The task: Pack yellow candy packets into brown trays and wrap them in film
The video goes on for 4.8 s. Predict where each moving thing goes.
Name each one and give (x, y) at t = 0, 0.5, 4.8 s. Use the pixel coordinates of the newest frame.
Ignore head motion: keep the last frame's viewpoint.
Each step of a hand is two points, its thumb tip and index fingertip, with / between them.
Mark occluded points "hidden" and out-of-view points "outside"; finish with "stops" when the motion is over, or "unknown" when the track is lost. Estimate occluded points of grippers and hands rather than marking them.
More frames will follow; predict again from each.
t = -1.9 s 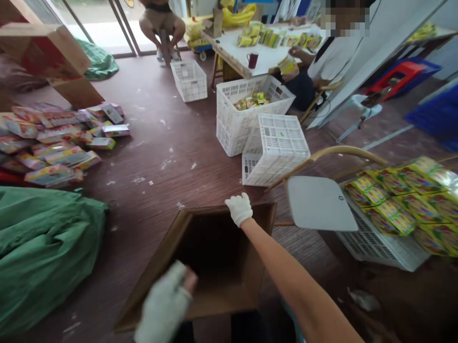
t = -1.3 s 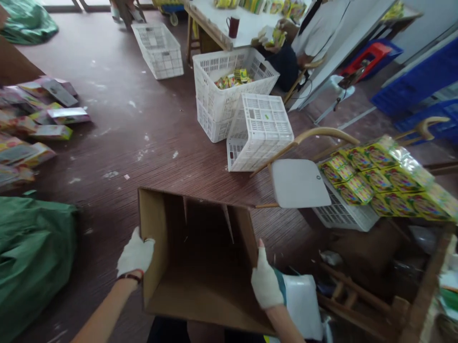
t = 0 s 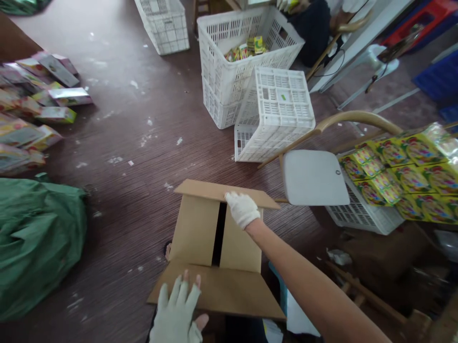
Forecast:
brown cardboard carton: (217, 248) (224, 229) (215, 222)
left hand: (201, 299)/(204, 270) (214, 229)/(213, 214) (209, 219)/(201, 206)
right hand: (232, 207)/(224, 200) (228, 225)/(218, 211) unknown

